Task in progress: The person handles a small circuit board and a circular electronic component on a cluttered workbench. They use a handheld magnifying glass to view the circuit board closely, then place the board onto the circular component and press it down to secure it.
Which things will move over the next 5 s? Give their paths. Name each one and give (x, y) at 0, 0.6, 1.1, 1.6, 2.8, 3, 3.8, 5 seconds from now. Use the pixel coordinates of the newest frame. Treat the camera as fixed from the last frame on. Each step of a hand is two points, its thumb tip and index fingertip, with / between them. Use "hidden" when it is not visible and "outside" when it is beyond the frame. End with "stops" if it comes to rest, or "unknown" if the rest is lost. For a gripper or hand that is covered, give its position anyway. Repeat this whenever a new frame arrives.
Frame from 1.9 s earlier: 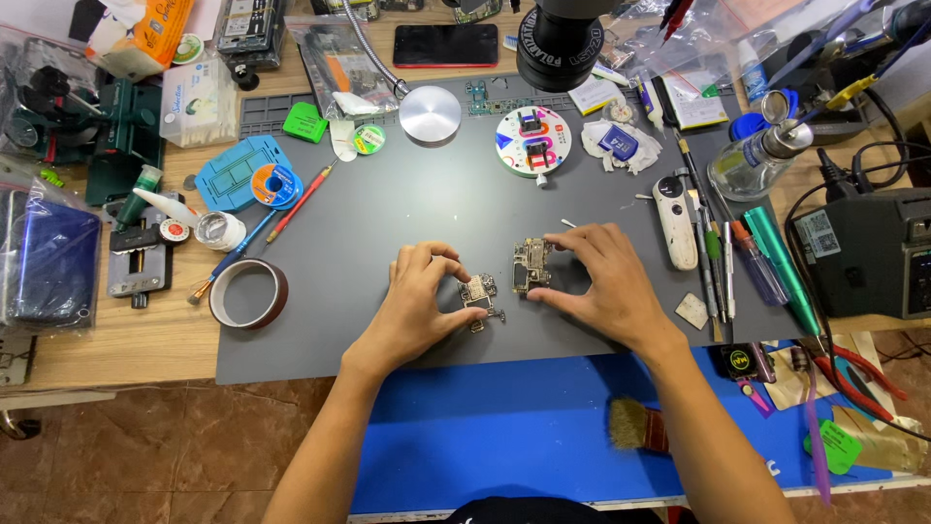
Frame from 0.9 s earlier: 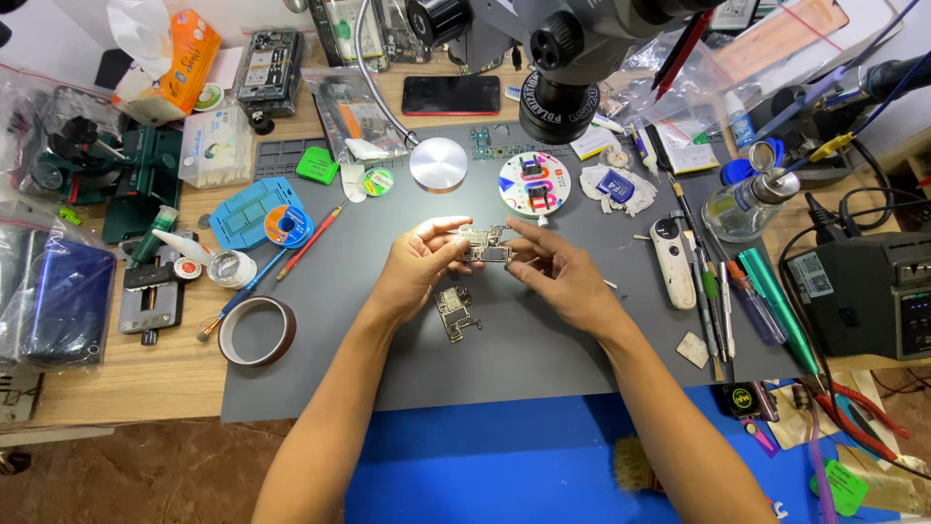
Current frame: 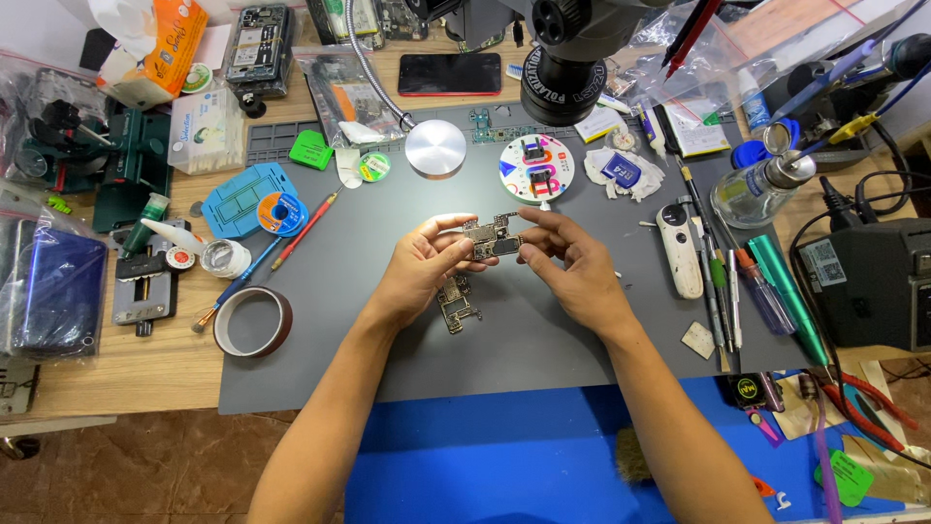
small phone circuit board with gold shielding: (457, 304) (457, 304) (457, 304) (457, 304) (457, 304) (457, 304) (456, 299) (489, 240)
small phone circuit board with black chip: (493, 239) (493, 238) (493, 236) (494, 236) (519, 240) (513, 249) (516, 248) hidden
left hand: (473, 242)/(477, 217) (473, 243)/(482, 219) (468, 240)/(478, 217) (470, 242)/(478, 214) (458, 241)/(460, 220) (445, 261)/(441, 247) (468, 318)/(451, 278) (463, 240)/(470, 219)
right hand: (524, 251)/(524, 211) (522, 240)/(523, 221) (525, 240)/(524, 221) (525, 241)/(523, 221) (543, 231)/(537, 219) (531, 237)/(529, 224) (540, 227)/(537, 223) (505, 249)/(507, 224)

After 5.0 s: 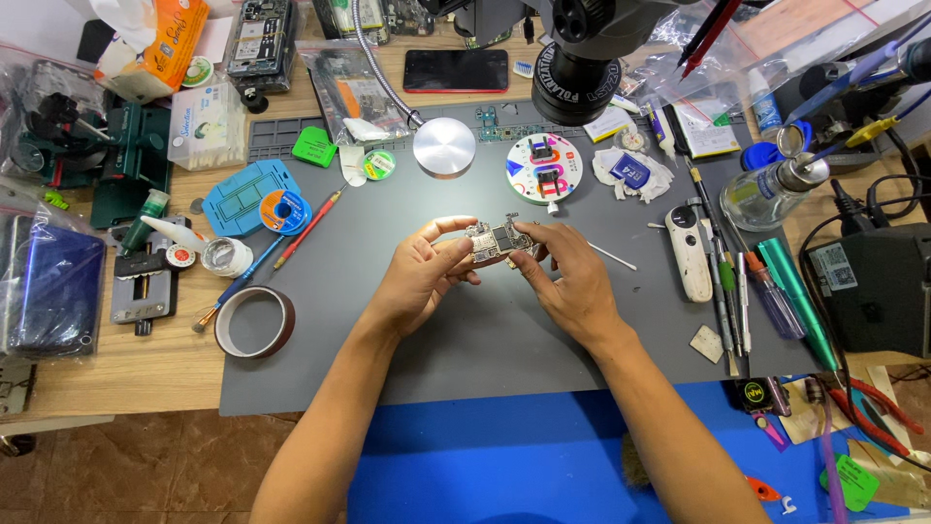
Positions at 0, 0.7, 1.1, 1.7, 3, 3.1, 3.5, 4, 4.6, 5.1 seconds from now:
small phone circuit board with gold shielding: (498, 242) (497, 243) (503, 249) (497, 246) (460, 226) (456, 227) (452, 217) (456, 219) (468, 229) (477, 239)
small phone circuit board with black chip: hidden hidden hidden (525, 252) (525, 252) (525, 252) (525, 252) (525, 252) (533, 242) (568, 214)
round white board holder with colorful print: (544, 167) (544, 167) (544, 167) (544, 167) (544, 167) (545, 170) (550, 196) (506, 332) stops
left hand: (470, 242)/(476, 220) (468, 243)/(474, 219) (480, 252)/(485, 227) (474, 247)/(476, 227) (453, 224)/(444, 208) (455, 226)/(441, 209) (433, 220)/(434, 206) (440, 223)/(439, 205) (452, 227)/(454, 206) (463, 232)/(466, 210)
right hand: (514, 251)/(516, 226) (515, 252)/(515, 225) (514, 251)/(526, 242) (533, 232)/(527, 254) (543, 212)/(571, 168) (526, 189)/(560, 143) (518, 233)/(561, 165) (503, 379)/(485, 311) (517, 253)/(533, 211) (502, 255)/(506, 234)

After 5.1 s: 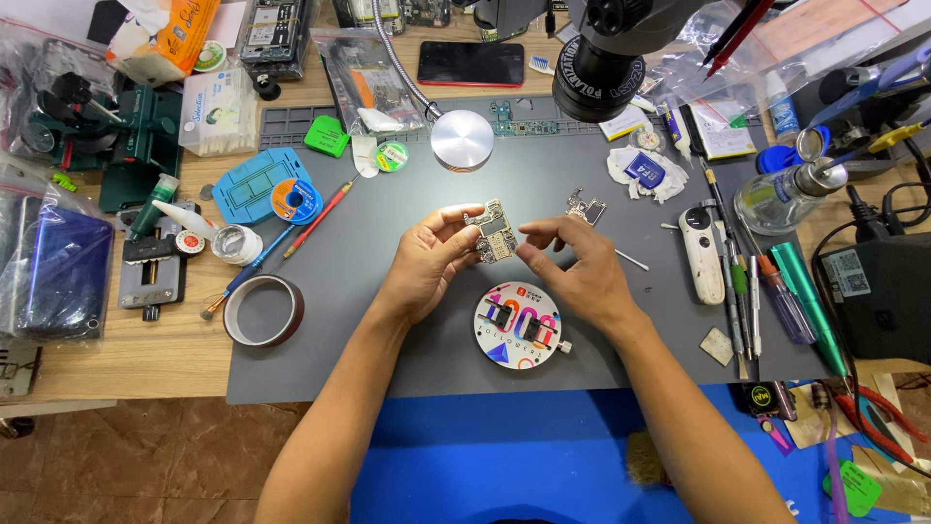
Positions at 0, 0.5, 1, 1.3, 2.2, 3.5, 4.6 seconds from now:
small phone circuit board with gold shielding: (493, 233) (497, 235) (498, 235) (498, 235) (478, 234) (481, 214) (475, 218)
white handheld magnifying glass: (703, 255) (703, 255) (703, 255) (703, 255) (703, 255) (552, 205) (525, 251)
left hand: (478, 226)/(481, 204) (482, 231)/(484, 215) (483, 233)/(485, 216) (483, 233)/(485, 217) (476, 230)/(472, 210) (470, 225)/(465, 188) (471, 231)/(471, 190)
right hand: (517, 251)/(522, 230) (518, 250)/(518, 233) (521, 251)/(519, 233) (521, 250)/(518, 234) (604, 223)/(610, 203) (543, 211)/(545, 194) (512, 267)/(520, 236)

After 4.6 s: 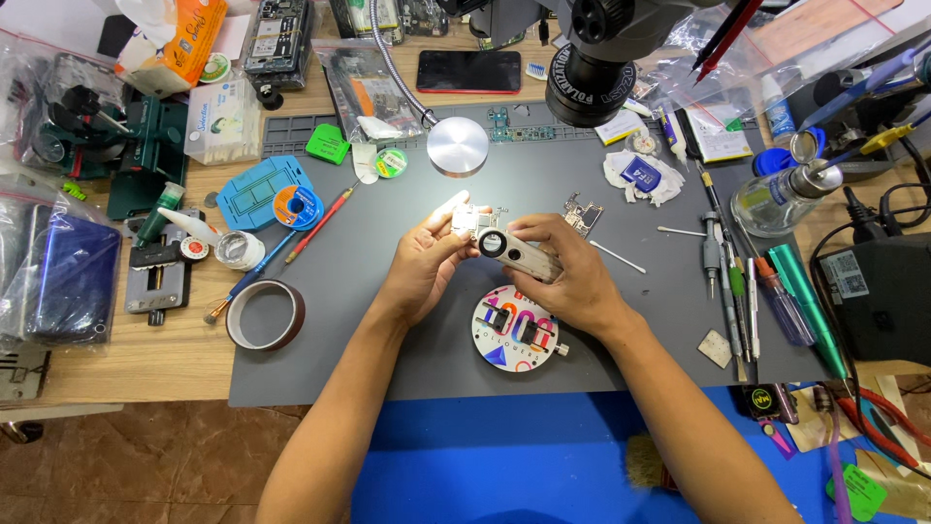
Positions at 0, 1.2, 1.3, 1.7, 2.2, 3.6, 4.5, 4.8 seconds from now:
white handheld magnifying glass: (519, 255) (555, 220) (552, 224) (546, 233) (544, 232) (563, 214) stops
right hand: (507, 271)/(515, 240) (534, 235)/(557, 203) (529, 242)/(549, 206) (523, 253)/(541, 214) (521, 250)/(538, 210) (544, 223)/(570, 192) stops

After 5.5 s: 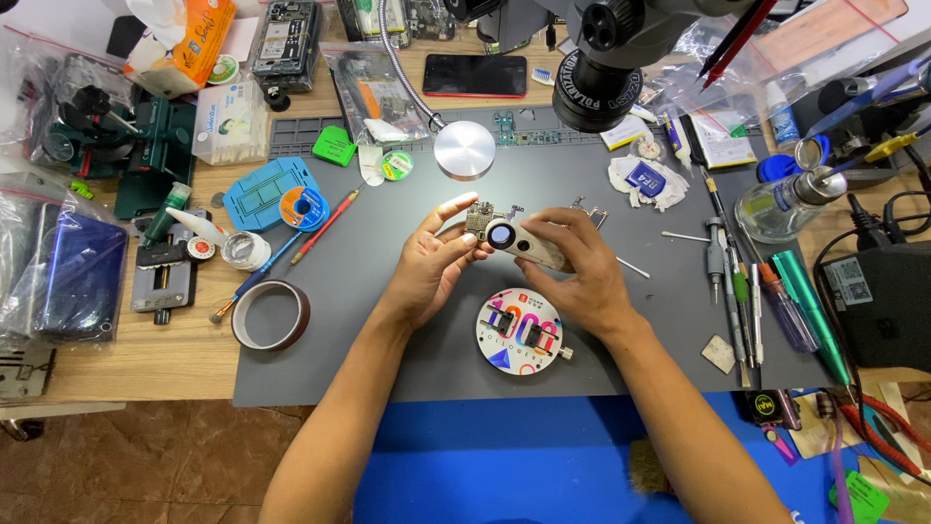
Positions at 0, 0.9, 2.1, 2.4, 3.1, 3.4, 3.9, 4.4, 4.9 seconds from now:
small phone circuit board with gold shielding: (484, 223) (484, 223) (500, 250) (488, 271) (522, 289) (524, 273) stops
white handheld magnifying glass: (528, 245) (530, 242) (662, 257) stops
left hand: (473, 239)/(473, 197) (473, 240)/(474, 197) (492, 254)/(491, 227) (489, 278)/(488, 243) (510, 301)/(498, 282) (509, 286)/(499, 273) (513, 289)/(503, 275) stops
right hand: (520, 257)/(524, 225) (520, 255)/(527, 220) (594, 287)/(597, 273) (568, 312)/(565, 303) (547, 327)/(555, 293) (533, 296)/(546, 256) (537, 296)/(548, 252) (536, 297)/(547, 251) (527, 306)/(543, 259)

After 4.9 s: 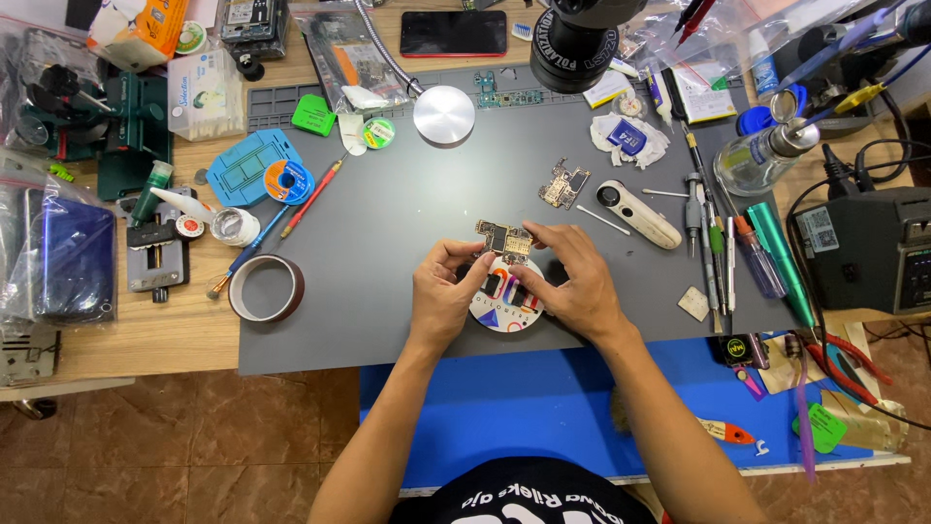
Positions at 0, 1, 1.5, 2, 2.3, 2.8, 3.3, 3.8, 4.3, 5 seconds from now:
small phone circuit board with gold shielding: (506, 240) (557, 246) stops
crumpled white tissue: (630, 144) (630, 144) (630, 144) (630, 144) (630, 144) (630, 144) (630, 144) (630, 144) (611, 137) (476, 246)
left hand: (496, 258)/(484, 246) (499, 328)/(475, 241) (513, 326)/(477, 247) (510, 327)/(473, 251) (508, 328)/(473, 253) (506, 331)/(484, 253) (504, 333)/(476, 252) (508, 332)/(472, 253) (503, 315)/(468, 255) (453, 260)/(457, 226)
right hand: (512, 268)/(525, 223) (553, 286)/(578, 253) (531, 311)/(539, 284) (512, 325)/(546, 284) (505, 324)/(544, 279) (501, 315)/(543, 270) (499, 316)/(537, 268) (633, 176)/(640, 162) (629, 144)/(640, 135) (598, 172)/(611, 148)

